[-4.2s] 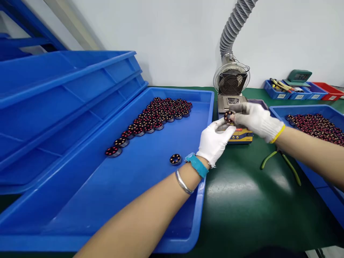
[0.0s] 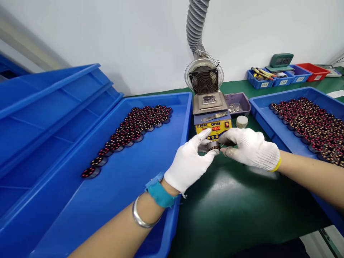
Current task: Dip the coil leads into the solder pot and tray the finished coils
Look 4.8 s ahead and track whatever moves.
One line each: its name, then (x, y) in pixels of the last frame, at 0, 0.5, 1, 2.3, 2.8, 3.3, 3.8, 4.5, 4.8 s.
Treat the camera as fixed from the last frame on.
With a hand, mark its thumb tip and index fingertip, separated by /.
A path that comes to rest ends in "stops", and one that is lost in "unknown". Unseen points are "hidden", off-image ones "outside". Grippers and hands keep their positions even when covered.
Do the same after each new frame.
round black coil with red and copper windings: (213, 147) (218, 149) (221, 143) (220, 143) (219, 137) (218, 138) (217, 138) (217, 140) (219, 137)
left hand: (216, 150)/(210, 129) (215, 153)/(218, 138) (217, 155)/(210, 156) (215, 145)/(208, 156) (230, 154)/(229, 145) (215, 143)/(206, 154) (210, 141)/(205, 158) (208, 138)/(205, 150) (216, 145)/(209, 153)
right hand: (225, 150)/(221, 143) (223, 152)/(217, 144) (227, 147)/(220, 139) (219, 142)/(219, 139) (220, 133)/(220, 139) (218, 136)/(218, 134) (218, 137)/(218, 134) (218, 143)/(217, 137) (222, 141)/(219, 135)

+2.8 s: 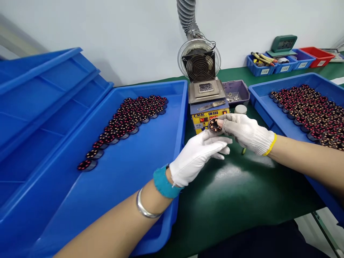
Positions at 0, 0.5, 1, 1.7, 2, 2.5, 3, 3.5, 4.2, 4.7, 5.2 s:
round black coil with red and copper windings: (216, 126) (214, 127) (214, 127) (213, 129) (215, 126) (210, 72) (205, 79) (195, 85) (203, 117) (213, 76) (212, 75)
left hand: (227, 143)/(226, 135) (211, 132)/(203, 143) (206, 130)/(201, 147) (204, 127)/(201, 139) (213, 134)/(205, 142) (225, 149)/(217, 160) (226, 157)/(220, 159) (205, 125)/(202, 116) (201, 123)/(202, 115) (210, 128)/(211, 124) (212, 129)/(213, 126)
right hand: (217, 122)/(217, 128) (214, 125)/(215, 123) (214, 126)/(215, 123) (214, 132)/(214, 126) (219, 130)/(216, 124) (212, 75)/(213, 70) (206, 81)/(206, 74) (194, 86)/(201, 83) (200, 114)/(202, 112) (211, 79)/(213, 79) (210, 79)/(212, 80)

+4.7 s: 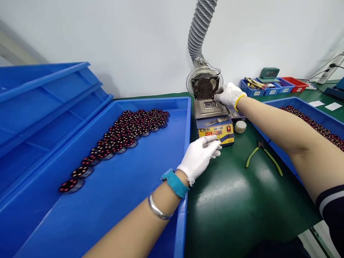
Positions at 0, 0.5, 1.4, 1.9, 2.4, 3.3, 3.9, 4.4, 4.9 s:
round black coil with red and copper windings: (218, 96) (217, 95) (337, 171) hidden hidden hidden hidden hidden hidden
round black coil with red and copper windings: (71, 186) (71, 186) hidden hidden hidden (215, 158) (217, 160) (224, 147) (223, 144)
right hand: (216, 98)/(217, 98) (215, 99)/(217, 99) outside/(327, 167) unknown

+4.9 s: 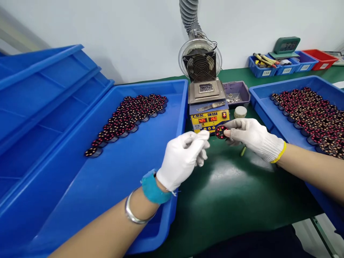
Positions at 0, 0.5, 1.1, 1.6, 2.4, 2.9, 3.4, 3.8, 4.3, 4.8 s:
round black coil with red and copper windings: (221, 132) (219, 131) (218, 132) (219, 73) (206, 77) (203, 75) (203, 72) (204, 80) (193, 104) (200, 116)
left hand: (210, 137)/(208, 147) (226, 145)/(225, 146) (216, 137)/(214, 146) (227, 149)/(221, 160) (228, 156)/(219, 168) (229, 156)/(217, 167) (229, 158)/(217, 169) (229, 158)/(219, 170) (198, 122)/(192, 112) (199, 124)/(199, 119)
right hand: (223, 133)/(224, 130) (220, 131)/(218, 130) (219, 134)/(219, 128) (221, 77)/(222, 74) (207, 82)/(207, 75) (206, 83)/(202, 73) (203, 76)/(204, 69) (204, 82)/(205, 76) (193, 103)/(196, 100) (199, 112)/(198, 109)

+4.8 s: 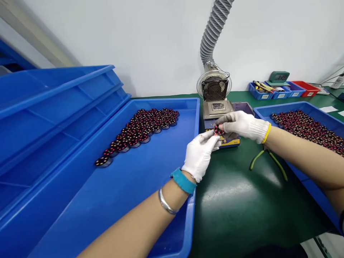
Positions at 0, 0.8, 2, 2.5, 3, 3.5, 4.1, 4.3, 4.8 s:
round black coil with red and copper windings: (219, 130) (221, 102) (326, 157) outside hidden hidden hidden hidden hidden
round black coil with red and copper windings: (103, 162) (103, 162) hidden hidden (156, 123) (220, 155) (215, 159) (218, 160) (227, 153)
left hand: (220, 136)/(217, 132) (227, 141)/(226, 140) unknown
right hand: (219, 126)/(216, 124) (220, 104)/(221, 103) (331, 159)/(312, 152) outside (271, 176)/(261, 162) (235, 157)/(228, 147) (233, 161)/(226, 152) (239, 158)/(238, 156) (239, 156)/(228, 149)

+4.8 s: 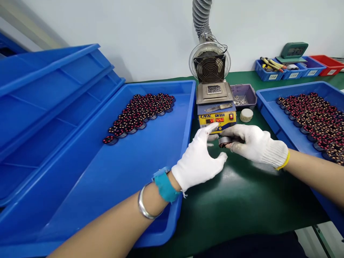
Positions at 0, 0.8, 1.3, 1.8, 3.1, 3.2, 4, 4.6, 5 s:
round black coil with red and copper windings: (225, 141) (227, 135) (225, 139) (225, 136) (224, 132) (224, 132) (213, 75) (210, 73) (208, 78)
left hand: (226, 154)/(222, 130) (234, 153)/(218, 143) (226, 149)/(216, 161) (218, 139)/(212, 153) (215, 136)/(215, 142) (204, 129)/(208, 136) (229, 146)/(218, 159) (229, 149)/(217, 161) (230, 149)/(218, 161)
right hand: (230, 146)/(219, 138) (229, 136)/(222, 129) (228, 140)/(221, 136) (226, 137)/(223, 133) (226, 133)/(222, 128) (226, 133)/(222, 129) (215, 77)/(217, 72) (213, 75)/(216, 71) (220, 82)/(215, 75)

